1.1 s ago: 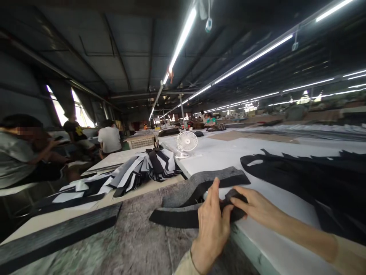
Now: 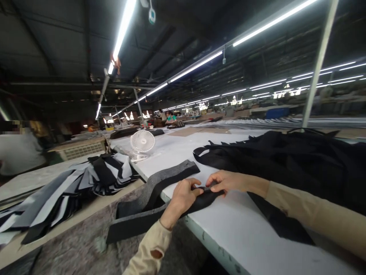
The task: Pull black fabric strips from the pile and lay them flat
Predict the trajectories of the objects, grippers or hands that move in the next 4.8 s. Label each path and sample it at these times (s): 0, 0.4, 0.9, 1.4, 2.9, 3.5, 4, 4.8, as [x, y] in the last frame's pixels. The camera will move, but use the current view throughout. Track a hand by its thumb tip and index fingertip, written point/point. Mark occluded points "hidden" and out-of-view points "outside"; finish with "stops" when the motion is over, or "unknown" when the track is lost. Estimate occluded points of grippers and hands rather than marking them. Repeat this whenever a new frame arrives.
black fabric strip with grey edge: [162, 216] [165, 214] [166, 213] [166, 215] [172, 212] [185, 213] [185, 215] [180, 219]
left hand: [202, 189]/[202, 185] [200, 191]/[207, 186] [201, 191]/[207, 184] [200, 190]/[208, 187] [178, 199]/[184, 196] [187, 199]/[192, 193] [186, 202]/[193, 203] [129, 202]/[132, 208]
right hand: [211, 191]/[206, 187] [222, 178]/[217, 180] [218, 181]/[216, 185] [217, 184]/[217, 190] [221, 188]/[204, 192] [218, 190]/[206, 191] [224, 197]/[199, 198] [225, 199]/[196, 198]

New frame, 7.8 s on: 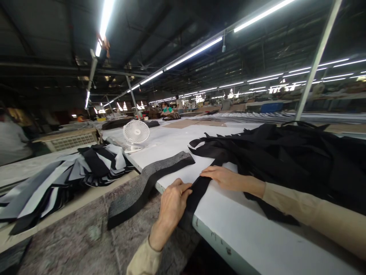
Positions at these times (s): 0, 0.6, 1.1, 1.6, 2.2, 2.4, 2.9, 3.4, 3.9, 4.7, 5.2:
black fabric strip with grey edge: [193, 201] [197, 193] [196, 196] [200, 191] [200, 191] [199, 192] [205, 182] [209, 174] [208, 171] [211, 168] [214, 167]
left hand: [188, 190]/[194, 187] [193, 183]/[198, 184] [186, 194]/[192, 195] [194, 183]/[196, 184] [187, 193]/[193, 193] [187, 194]/[193, 196] [192, 177]/[196, 182] [187, 190]/[192, 188] [187, 191]/[191, 189] [195, 186]/[196, 183] [184, 193]/[189, 192]
right hand: [215, 176]/[199, 176] [209, 174]/[198, 175] [215, 180]/[195, 183] [208, 179]/[195, 181] [214, 180]/[196, 180] [215, 183]/[194, 189] [204, 182]/[195, 181] [206, 181]/[194, 179] [203, 184]/[192, 182] [203, 184]/[192, 184] [205, 186]/[191, 188]

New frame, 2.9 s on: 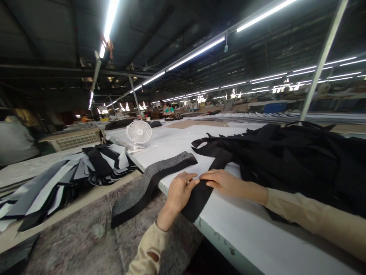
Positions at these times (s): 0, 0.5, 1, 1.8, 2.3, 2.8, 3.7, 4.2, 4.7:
black fabric strip with grey edge: [207, 182] [212, 174] [209, 172] [212, 169] [215, 168] stops
left hand: [195, 178]/[199, 182] [190, 190]/[194, 188] [190, 191]/[194, 189] [197, 186]/[198, 183] [187, 192]/[191, 192] [187, 190]/[190, 188] [180, 193]/[183, 196] [181, 194]/[184, 200] [176, 194]/[180, 194]
right hand: [207, 182]/[198, 181] [208, 182]/[197, 179] [206, 184]/[195, 182] [206, 184]/[195, 184] [208, 186]/[193, 188] [200, 189]/[189, 191] [202, 191]/[188, 194] [204, 190]/[188, 193] [209, 191]/[185, 197]

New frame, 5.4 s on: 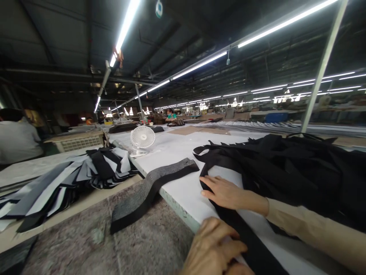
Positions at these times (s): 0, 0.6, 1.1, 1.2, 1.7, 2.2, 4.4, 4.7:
black fabric strip with grey edge: [230, 216] [252, 186] [236, 195] [241, 204] [241, 204] [241, 204] hidden hidden
black fabric strip with grey edge: [153, 180] [154, 181] [155, 182] [155, 183] [150, 186] [150, 186] [96, 202] [138, 240]
left hand: [254, 273]/[253, 252] [187, 174]/[190, 170] [182, 171]/[185, 172] [184, 173]/[186, 172] [177, 167]/[178, 169] [177, 164]/[174, 161] [114, 202]/[105, 200] [186, 191]/[180, 194]
right hand: [204, 190]/[201, 181] [232, 168]/[226, 165] [212, 166]/[206, 165] [206, 167]/[200, 167] [192, 177]/[188, 179] [195, 167]/[195, 170] [225, 179]/[217, 178] [231, 171]/[222, 171]

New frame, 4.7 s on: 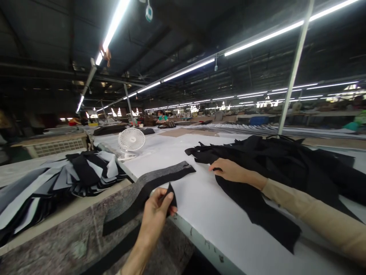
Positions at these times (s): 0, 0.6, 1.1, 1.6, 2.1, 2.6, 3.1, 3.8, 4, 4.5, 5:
black fabric strip with grey edge: [125, 246] [155, 228] [158, 226] [153, 225] [154, 224] [150, 228] [163, 216] [173, 216] [180, 213] [178, 217] [183, 216]
left hand: [175, 192]/[169, 196] [209, 189]/[209, 191] [197, 188]/[198, 189] [194, 190]/[203, 189] [195, 190]/[203, 189] [194, 190]/[204, 190] [200, 185]/[205, 187] [184, 191]/[192, 193] [191, 187]/[197, 188] [185, 194]/[191, 194] [194, 188]/[197, 191]
right hand: [218, 171]/[211, 171] [201, 177]/[199, 181] [206, 184]/[202, 185] [214, 179]/[210, 181] [214, 182]/[211, 185] [214, 182]/[213, 187] [218, 181]/[206, 182] [219, 183]/[200, 186] [219, 176]/[204, 176] [216, 187]/[198, 187] [214, 182]/[199, 181]

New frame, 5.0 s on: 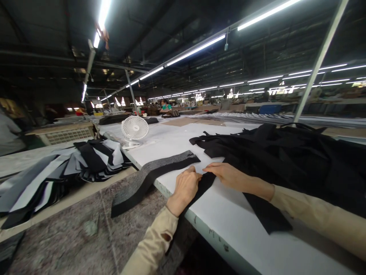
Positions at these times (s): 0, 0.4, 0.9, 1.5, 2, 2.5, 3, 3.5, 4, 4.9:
black fabric strip with grey edge: [188, 204] [189, 201] [195, 196] [193, 195] [198, 190] [197, 192] [196, 193] [196, 188] [197, 166] [215, 164]
left hand: [199, 178]/[203, 181] [191, 184]/[197, 182] [197, 179]/[202, 182] [189, 187]/[195, 187] [196, 179]/[201, 182] [190, 186]/[195, 186] [188, 187]/[192, 190] [184, 190]/[188, 195] [181, 181]/[184, 182] [189, 185]/[194, 182]
right hand: [221, 173]/[204, 171] [221, 176]/[203, 176] [216, 172]/[202, 172] [218, 177]/[200, 177] [215, 174]/[199, 173] [212, 178]/[198, 176] [208, 177]/[200, 174] [216, 166]/[212, 163] [223, 143]/[213, 141] [211, 177]/[201, 175]

